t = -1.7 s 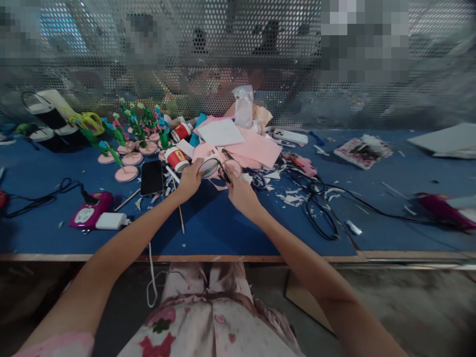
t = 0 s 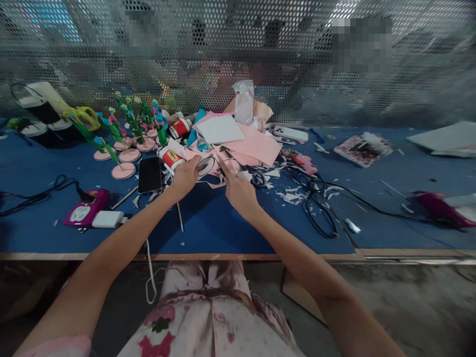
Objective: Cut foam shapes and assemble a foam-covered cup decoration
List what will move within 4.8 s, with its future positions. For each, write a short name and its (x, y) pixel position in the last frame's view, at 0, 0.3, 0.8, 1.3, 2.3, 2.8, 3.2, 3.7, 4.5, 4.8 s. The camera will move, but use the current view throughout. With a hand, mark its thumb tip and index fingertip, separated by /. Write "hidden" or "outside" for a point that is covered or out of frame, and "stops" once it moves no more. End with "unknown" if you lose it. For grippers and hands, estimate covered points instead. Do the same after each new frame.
red and black utility knife: (222, 171) (221, 170) (224, 174) (225, 175) (228, 165) (229, 163) (225, 166) (221, 167) (222, 174) (221, 174)
left hand: (198, 168)/(201, 161) (197, 168)/(201, 161) (197, 166)/(201, 158) (201, 169)/(208, 162) (200, 164)/(200, 154) (200, 162)/(195, 147) (195, 154)/(191, 146) (203, 171)/(196, 145) (201, 166)/(198, 155) (201, 168)/(200, 158)
right hand: (228, 181)/(221, 160) (227, 179)/(223, 158) (234, 189)/(227, 163) (228, 181)/(225, 160) (231, 178)/(231, 156) (231, 176)/(233, 156) (226, 177)/(226, 158) (225, 180)/(224, 160) (223, 181)/(219, 162) (224, 182)/(219, 162)

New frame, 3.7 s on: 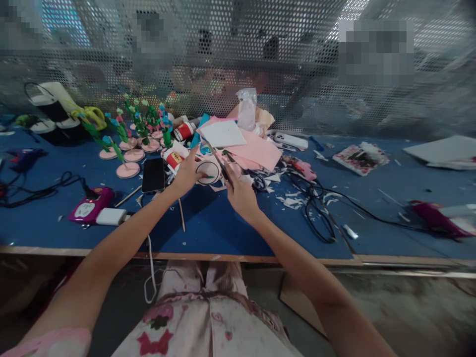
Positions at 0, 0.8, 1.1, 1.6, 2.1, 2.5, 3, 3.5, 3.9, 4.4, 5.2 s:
red and black utility knife: (224, 170) (224, 176) (223, 177) (224, 176) (224, 179) (223, 179) (221, 177) (221, 179) (222, 179) (222, 172) (220, 174)
left hand: (205, 172)/(200, 147) (204, 168)/(202, 157) (204, 170)/(203, 160) (202, 170)/(206, 161) (200, 167)/(204, 158) (202, 167)/(205, 159) (202, 167)/(205, 160) (203, 166)/(205, 159) (201, 165)/(198, 158) (200, 167)/(197, 159) (204, 168)/(202, 166)

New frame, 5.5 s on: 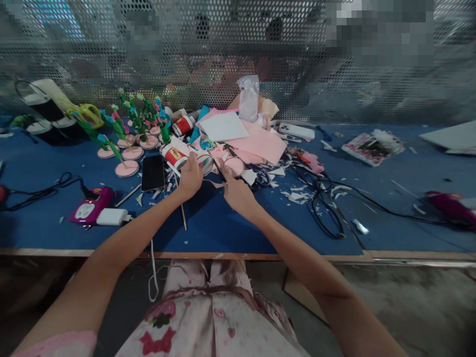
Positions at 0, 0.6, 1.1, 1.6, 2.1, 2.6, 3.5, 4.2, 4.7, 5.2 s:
left hand: (201, 161)/(197, 155) (199, 159)/(193, 158) (202, 168)/(203, 156) (199, 168)/(204, 154) (201, 169)/(209, 158) (196, 164)/(199, 152) (201, 166)/(198, 160) (201, 166)/(199, 161) (202, 165)/(199, 160) (201, 159)/(192, 156)

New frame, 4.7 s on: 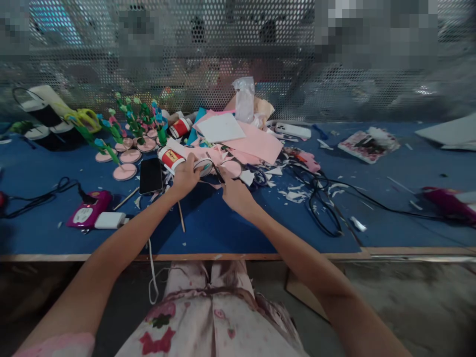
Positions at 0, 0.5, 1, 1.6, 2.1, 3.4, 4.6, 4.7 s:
red and black utility knife: (222, 178) (223, 177) (233, 163) (230, 167) (238, 161) (224, 171) (225, 176) (225, 176)
left hand: (199, 167)/(196, 162) (198, 160)/(189, 158) (204, 161)/(201, 166) (205, 164)/(195, 152) (210, 167)/(203, 158) (199, 160)/(195, 154) (203, 169)/(199, 158) (203, 168)/(197, 156)
right hand: (225, 187)/(220, 166) (226, 185)/(223, 166) (219, 168)/(224, 170) (216, 171)/(224, 175) (222, 165)/(229, 166) (218, 174)/(215, 158) stops

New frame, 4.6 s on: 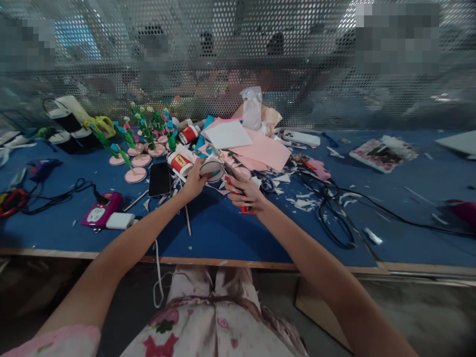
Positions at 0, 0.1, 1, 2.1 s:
round paper cup piece with dark rim: (212, 171) (212, 170) (205, 165) (208, 168)
right hand: (227, 179)/(222, 164) (227, 178)/(222, 164) (225, 179)/(219, 175) (227, 180)/(219, 171)

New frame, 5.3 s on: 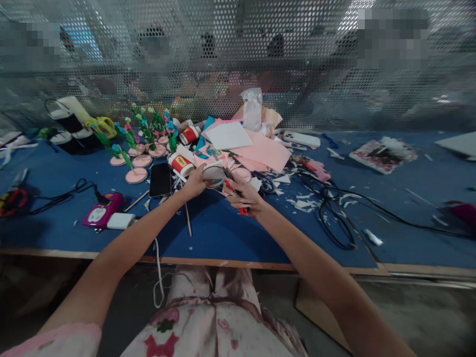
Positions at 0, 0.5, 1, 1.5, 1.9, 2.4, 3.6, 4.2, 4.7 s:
right hand: (226, 182)/(220, 169) (224, 181)/(219, 168) (223, 182)/(218, 175) (224, 182)/(222, 179) (224, 182)/(219, 171) (227, 176)/(223, 167) (224, 177)/(232, 189) stops

